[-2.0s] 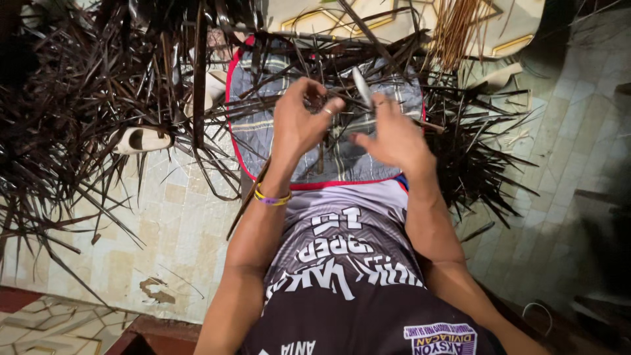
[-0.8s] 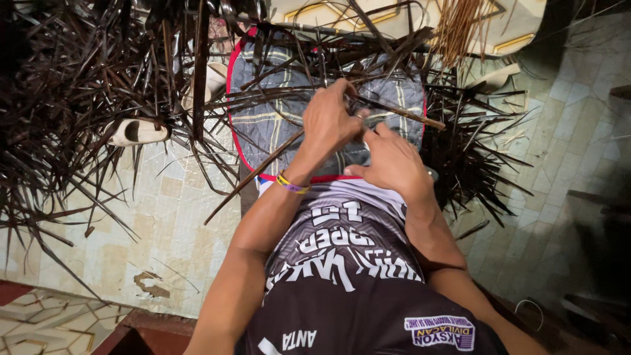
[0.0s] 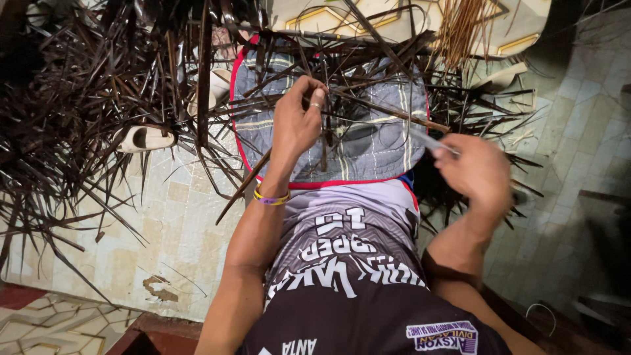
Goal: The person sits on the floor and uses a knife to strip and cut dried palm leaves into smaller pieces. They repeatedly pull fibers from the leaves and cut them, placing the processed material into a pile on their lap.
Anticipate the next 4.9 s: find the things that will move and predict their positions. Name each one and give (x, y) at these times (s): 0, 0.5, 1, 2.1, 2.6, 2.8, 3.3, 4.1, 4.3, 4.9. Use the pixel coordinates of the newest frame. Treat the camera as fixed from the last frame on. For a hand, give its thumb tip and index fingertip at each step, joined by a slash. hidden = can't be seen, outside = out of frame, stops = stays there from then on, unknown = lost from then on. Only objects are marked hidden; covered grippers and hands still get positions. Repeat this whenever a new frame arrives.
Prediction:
black-handled knife: (440, 147) (383, 124) (365, 137) (438, 124) (376, 153) (356, 153) (365, 144) (418, 113) (408, 120) (332, 134)
long dried palm leaf strip: hidden (351, 106) (342, 119) (332, 110) (287, 102) (276, 110) (300, 127) (433, 83) (417, 80) (366, 71)
left hand: (319, 92)/(327, 93) (333, 105)/(342, 107) (329, 124)/(331, 131) (223, 135)/(227, 138) (186, 68)/(198, 63) (132, 107)/(139, 100) (185, 191)/(95, 184) (311, 130)/(311, 105) (313, 129)/(321, 127) (312, 129)/(321, 128)
right hand: (442, 156)/(437, 153) (385, 131)/(379, 135) (358, 122)/(346, 102) (457, 87)/(454, 66) (379, 105)/(358, 107) (338, 142)/(329, 122) (349, 139)/(337, 119) (408, 89)/(401, 92) (394, 92)/(386, 94) (334, 134)/(333, 113)

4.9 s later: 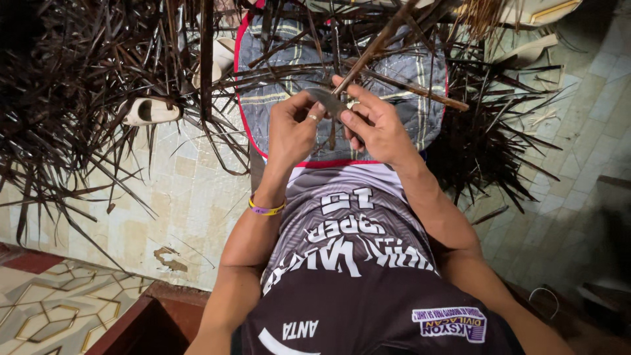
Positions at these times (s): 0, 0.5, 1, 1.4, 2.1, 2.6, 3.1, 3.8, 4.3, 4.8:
black-handled knife: (340, 111) (341, 111) (372, 95) (334, 119) (370, 124) (373, 108) (376, 111) (384, 108) (389, 97) (379, 101)
long dried palm leaf strip: (380, 41) (386, 44) (374, 55) (385, 51) (372, 59) (408, 50) (387, 62) (380, 72) (346, 78) (297, 61)
left hand: (320, 105)/(328, 104) (323, 108)/(328, 112) (316, 116)/(325, 107) (318, 112)/(326, 108) (315, 121)/(322, 110) (317, 116)/(309, 89) (321, 116)/(330, 110) (319, 115)/(326, 111) (271, 125)/(273, 122) (249, 119)/(257, 114)
right hand: (343, 111)/(342, 88) (345, 113)/(340, 86) (374, 96)/(370, 69) (337, 122)/(330, 89) (360, 109)/(351, 77) (366, 100)/(364, 68) (374, 94)/(367, 76) (380, 93)/(377, 83) (384, 78)/(383, 70) (375, 82)/(376, 80)

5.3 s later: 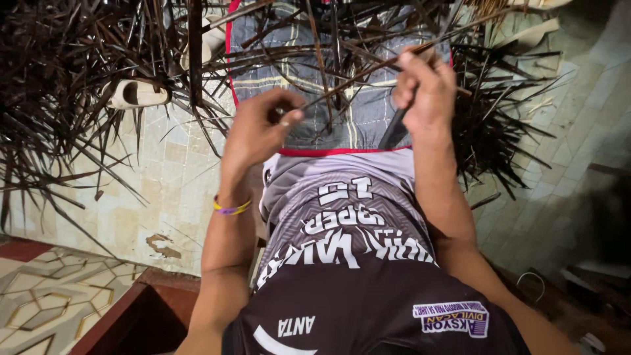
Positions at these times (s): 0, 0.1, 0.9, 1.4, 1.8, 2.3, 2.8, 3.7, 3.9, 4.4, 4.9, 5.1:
black-handled knife: (421, 79) (425, 76) (360, 126) (410, 90) (332, 112) (346, 119) (360, 126) (349, 127) (364, 122) (366, 105) (369, 111) (371, 113)
long dried palm leaf strip: (394, 61) (394, 61) (424, 62) (379, 50) (369, 57) (385, 55) (384, 53) (411, 45) (402, 44) (415, 33) (392, 40) (390, 38)
left hand: (302, 114)/(304, 110) (284, 119)/(289, 120) (315, 111)/(320, 112) (276, 112)/(282, 115) (314, 102)/(321, 111) (313, 106)/(321, 107) (308, 108)/(315, 111) (316, 107)/(324, 110) (317, 109)/(324, 109) (326, 107)/(325, 90) (322, 102)/(330, 110) (320, 109)/(326, 116)
right hand: (401, 59)/(402, 56) (409, 55)/(410, 52) (352, 105)/(328, 95) (419, 56)/(400, 45) (331, 110)/(318, 84) (336, 109)/(328, 94) (344, 108)/(330, 85) (341, 113)/(325, 95) (358, 102)/(339, 81) (359, 87)/(352, 85) (362, 93)/(354, 77) (366, 89)/(358, 73)

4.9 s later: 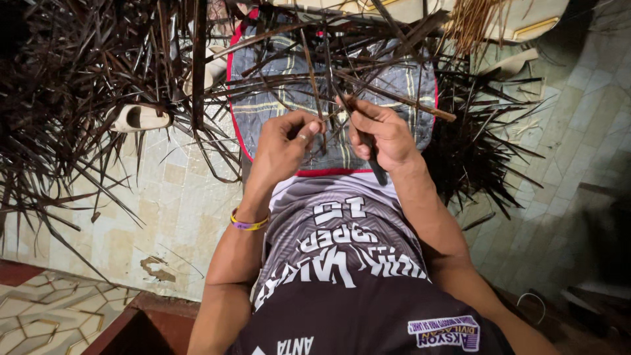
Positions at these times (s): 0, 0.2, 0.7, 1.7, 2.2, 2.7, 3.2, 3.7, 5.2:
black-handled knife: (361, 132) (363, 134) (342, 143) (360, 127) (379, 117) (352, 137) (355, 140) (380, 114) (344, 107)
long dried palm leaf strip: (380, 69) (378, 67) (369, 83) (370, 75) (345, 93) (314, 113) (366, 85) (338, 101) (319, 114)
left hand: (317, 124)/(324, 132) (314, 131)/(320, 137) (314, 124)/(319, 130) (317, 119)/(326, 117) (278, 141)/(279, 150) (271, 119)/(279, 118) (308, 127)/(317, 125) (277, 144)/(287, 146) (283, 135)/(286, 124)
right hand: (354, 116)/(346, 102) (357, 113)/(350, 98) (332, 129)/(322, 112) (354, 107)/(346, 93) (375, 90)/(362, 79) (339, 115)/(332, 111) (341, 119)/(332, 101) (379, 88)/(366, 74) (350, 96)/(345, 113)

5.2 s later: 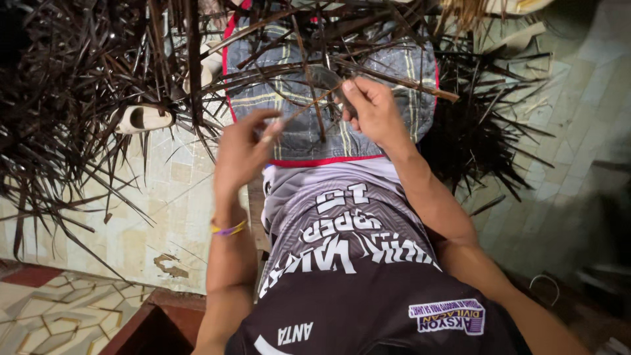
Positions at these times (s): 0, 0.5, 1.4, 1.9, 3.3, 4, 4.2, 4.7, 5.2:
black-handled knife: (341, 93) (363, 101) (365, 102) (361, 112) (345, 97) (361, 102) (366, 101) (388, 76) (346, 123)
long dried palm leaf strip: (315, 102) (304, 100) (325, 105) (308, 84) (335, 93) (308, 83) (308, 54) (343, 72) (352, 68)
left hand: (280, 124)/(282, 114) (255, 119)/(261, 118) (293, 129)/(299, 130) (279, 113)/(291, 124) (306, 117)/(323, 109) (287, 102)/(273, 80) (280, 102)/(299, 95) (297, 107)/(299, 103) (310, 107)/(314, 105)
right hand: (346, 82)/(342, 99) (356, 76)/(352, 89) (367, 57)/(344, 96) (364, 106)/(364, 124) (347, 90)/(335, 89) (357, 83)/(348, 82) (350, 88)/(347, 89) (381, 44)/(382, 45) (335, 107)/(315, 89)

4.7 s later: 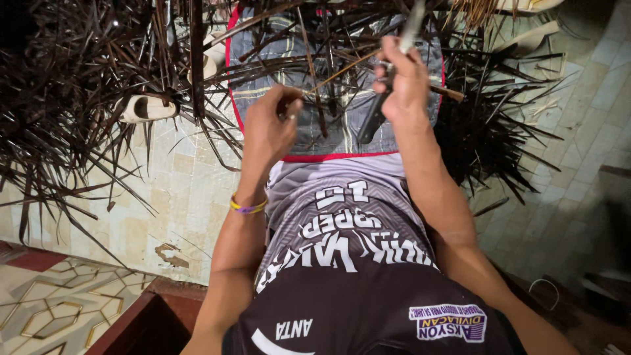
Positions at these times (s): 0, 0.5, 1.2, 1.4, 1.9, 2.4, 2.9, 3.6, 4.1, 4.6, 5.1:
black-handled knife: (392, 74) (347, 121) (354, 117) (365, 105) (363, 109) (350, 115) (360, 112) (373, 98) (356, 110) (370, 103) (375, 91)
long dried palm leaf strip: (347, 69) (356, 65) (378, 60) (378, 55) (361, 74) (362, 65) (362, 68) (339, 76) (358, 72) (336, 88) (329, 79)
left hand: (299, 104)/(301, 99) (311, 104)/(316, 102) (307, 112)/(309, 110) (305, 118)/(308, 121) (299, 119)/(302, 124) (320, 100)/(326, 106) (309, 115)/(312, 115) (288, 116)/(292, 113) (305, 118)/(308, 121) (295, 119)/(298, 125) (282, 114)/(284, 121)
right hand: (386, 42)/(387, 42) (336, 104)/(317, 85) (347, 100)/(339, 81) (361, 90)/(355, 70) (358, 93)/(355, 76) (342, 101)/(338, 93) (353, 91)/(347, 78) (369, 62)/(367, 66) (350, 91)/(345, 76) (364, 72)/(360, 73) (371, 69)/(361, 51)

